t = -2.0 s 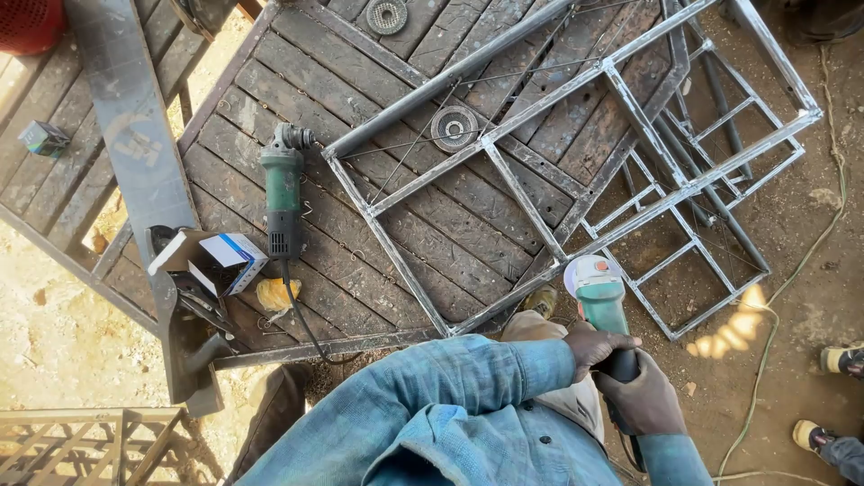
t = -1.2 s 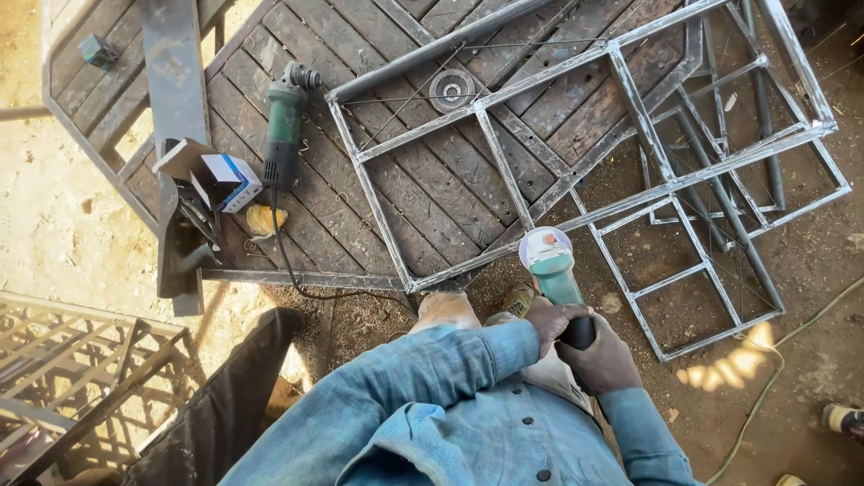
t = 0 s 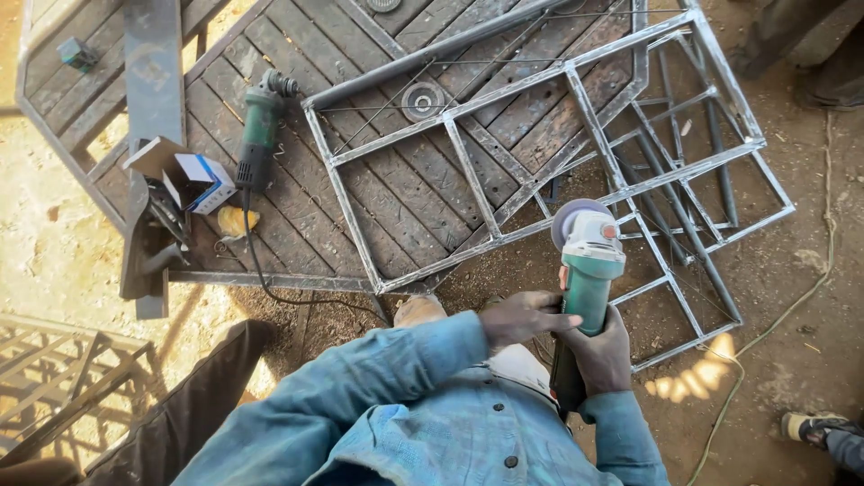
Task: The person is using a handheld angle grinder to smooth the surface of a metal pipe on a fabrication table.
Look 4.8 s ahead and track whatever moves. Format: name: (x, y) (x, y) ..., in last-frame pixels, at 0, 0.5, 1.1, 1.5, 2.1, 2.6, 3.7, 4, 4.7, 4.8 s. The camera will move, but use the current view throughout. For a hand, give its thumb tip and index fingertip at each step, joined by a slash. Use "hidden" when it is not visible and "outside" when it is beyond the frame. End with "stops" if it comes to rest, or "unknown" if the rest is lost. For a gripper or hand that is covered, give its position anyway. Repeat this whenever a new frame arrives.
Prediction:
teal angle grinder with sanding disc: (586, 294) (655, 353) (639, 402) (630, 405) (662, 372) (648, 302) (427, 241) (415, 241) (408, 232) (404, 232)
large welded metal frame with round pipe: (516, 128) (510, 131) (509, 137) (513, 125) (476, 65) (456, 80) (431, 89) (423, 84) (409, 86) (409, 86)
left hand: (587, 320)/(573, 302) (346, 139)/(352, 120) (380, 95)/(378, 74) (381, 64)/(376, 49) (244, 48)/(237, 34) (279, 96)/(254, 79) (138, 83)/(160, 145) (137, 104)/(153, 163) (119, 91)/(147, 144) (112, 88)/(145, 141)
right hand: (550, 316)/(577, 308) (619, 365)/(633, 347) (602, 406)/(607, 398) (596, 410)/(599, 407) (631, 378)/(626, 376) (609, 321)/(638, 307) (414, 265)/(428, 252) (400, 261)/(421, 248) (387, 249)/(412, 240) (385, 249)/(410, 238)

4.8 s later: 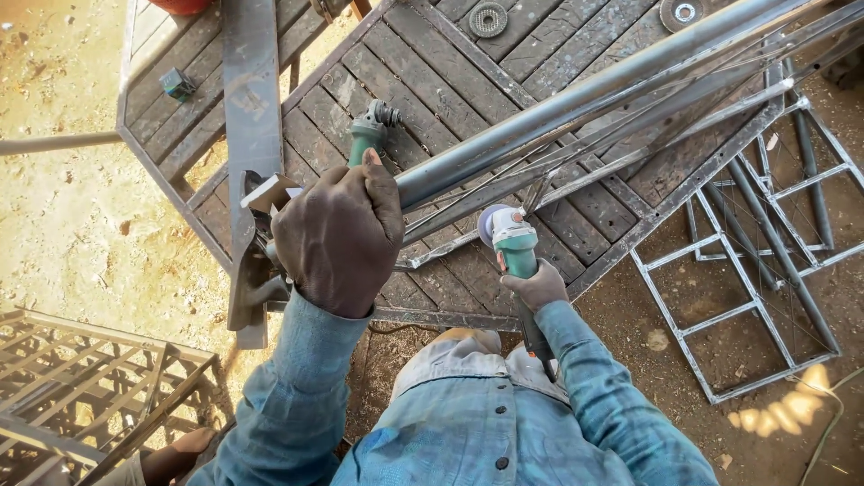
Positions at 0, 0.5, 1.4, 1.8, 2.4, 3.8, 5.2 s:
teal angle grinder with sanding disc: (520, 265) (517, 263) (508, 269) (463, 284) (457, 286) (553, 270) (599, 204)
large welded metal frame with round pipe: (601, 132) (597, 138) (595, 152) (589, 145) (595, 155) (602, 143) (690, 98)
left hand: (371, 163)/(375, 210) (374, 167)/(377, 211) (375, 164)/(382, 206) (379, 159)/(384, 201) (385, 179)/(391, 217) (378, 167)/(384, 211) (374, 170)/(384, 229)
right hand: (502, 283)/(522, 270) (495, 273)/(519, 268) (486, 286)/(510, 273) (454, 309)/(477, 288) (456, 313)/(479, 290) (533, 291)/(560, 275) (604, 234)/(620, 214)

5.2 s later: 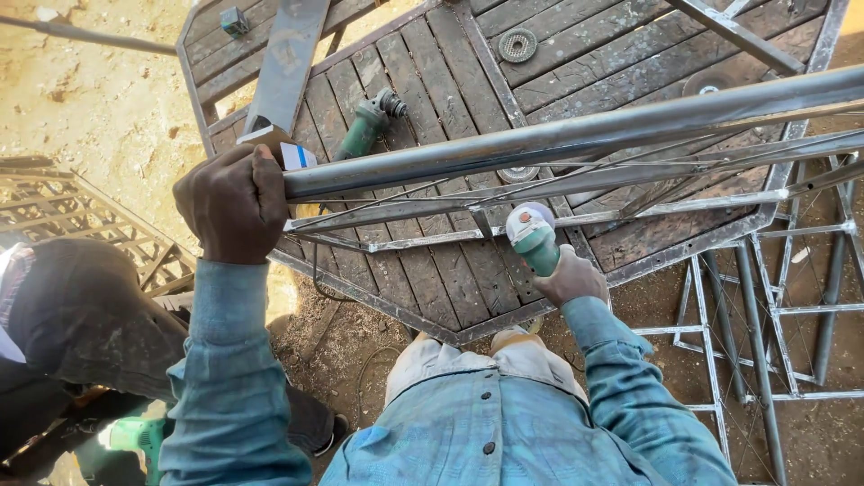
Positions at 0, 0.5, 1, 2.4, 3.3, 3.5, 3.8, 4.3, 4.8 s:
teal angle grinder with sanding disc: (540, 250) (526, 248) (526, 246) (559, 260) (618, 267) (610, 272) (575, 276) (610, 274) (555, 283)
large welded metal frame with round pipe: (574, 175) (589, 183) (581, 178) (586, 178) (591, 177) (592, 175) (598, 177) (595, 181) (603, 180)
left hand: (261, 148)/(266, 199) (258, 162)/(272, 208) (258, 163)/(277, 207) (263, 156)/(273, 203) (266, 160)/(273, 206) (266, 162)/(275, 204) (266, 153)/(281, 190) (267, 161)/(280, 201) (268, 153)/(281, 193)
right hand: (533, 278)/(558, 266) (523, 274)/(547, 256) (526, 275)/(548, 259) (549, 288)/(573, 276) (595, 273)/(613, 272) (585, 280)/(600, 276) (554, 286)/(565, 276) (586, 281)/(601, 277) (539, 301)/(552, 286)

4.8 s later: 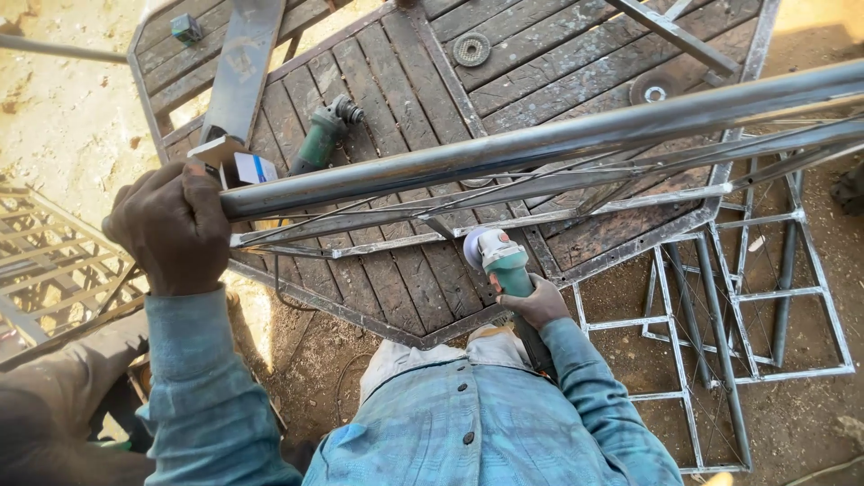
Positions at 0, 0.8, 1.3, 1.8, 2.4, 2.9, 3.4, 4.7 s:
teal angle grinder with sanding disc: (513, 282) (602, 338) (627, 338) (601, 290) (579, 267) (574, 261) (572, 255) (585, 270)
large welded metal frame with round pipe: (537, 182) (564, 189) (514, 213) (500, 216) (493, 207) (493, 210) (486, 206) (483, 205)
left hand: (191, 167)/(211, 206) (466, 191)/(475, 148) (371, 216)/(374, 188) (358, 215)/(353, 197) (359, 200)/(343, 200) (362, 194)/(344, 196) (357, 198)/(340, 200) (357, 177)/(339, 191)
right hand: (498, 301)/(511, 285) (579, 347)/(599, 341) (605, 345)/(629, 337) (580, 314)/(613, 291) (566, 293)/(591, 266) (562, 285)/(588, 258) (561, 280)/(583, 253) (567, 282)/(586, 274)

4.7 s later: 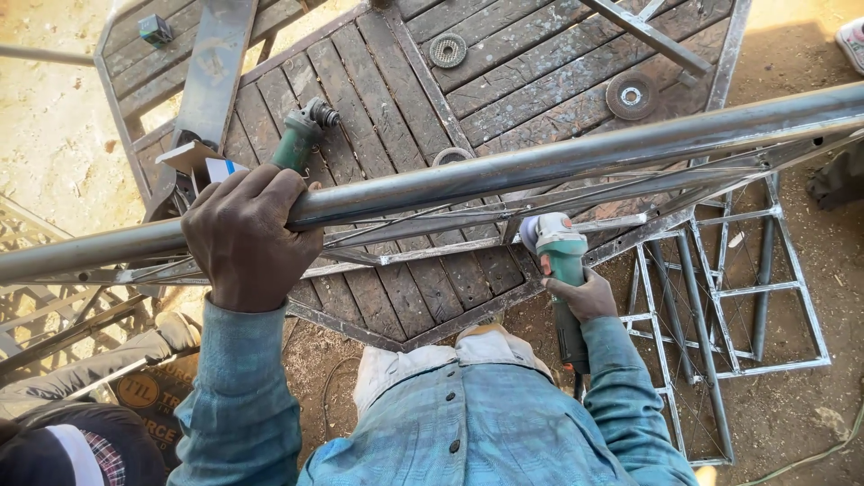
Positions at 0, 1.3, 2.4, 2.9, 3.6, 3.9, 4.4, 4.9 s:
teal angle grinder with sanding disc: (566, 270) (617, 248) (623, 260) (563, 274) (613, 277) (569, 278) (631, 344) (642, 352)
large welded metal frame with round pipe: (452, 211) (476, 210) (469, 213) (468, 219) (462, 218) stops
left hand: (320, 184)/(301, 199) (325, 183)/(308, 205) (322, 186)/(306, 208) (317, 190)/(306, 209) (318, 188)/(306, 203) (315, 191)/(302, 207) (308, 213)/(261, 209) (306, 243)/(217, 216)
right hand: (547, 283)/(567, 274) (583, 253)/(617, 255) (579, 263)/(612, 267) (536, 281)/(558, 278) (570, 284)/(597, 284) (545, 289)/(566, 283) (608, 343)/(621, 347) (619, 347)/(635, 349)

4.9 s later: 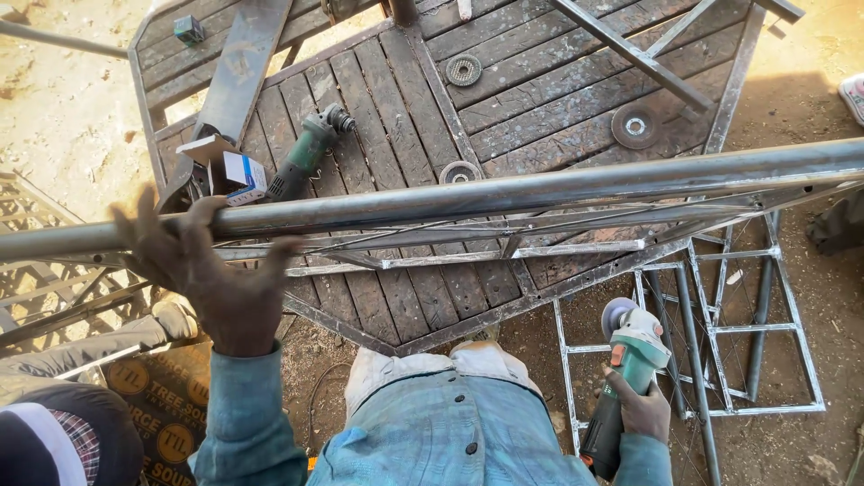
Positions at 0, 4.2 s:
large welded metal frame with round pipe: (452, 227) (562, 181)
left hand: (305, 235)/(225, 202) outside

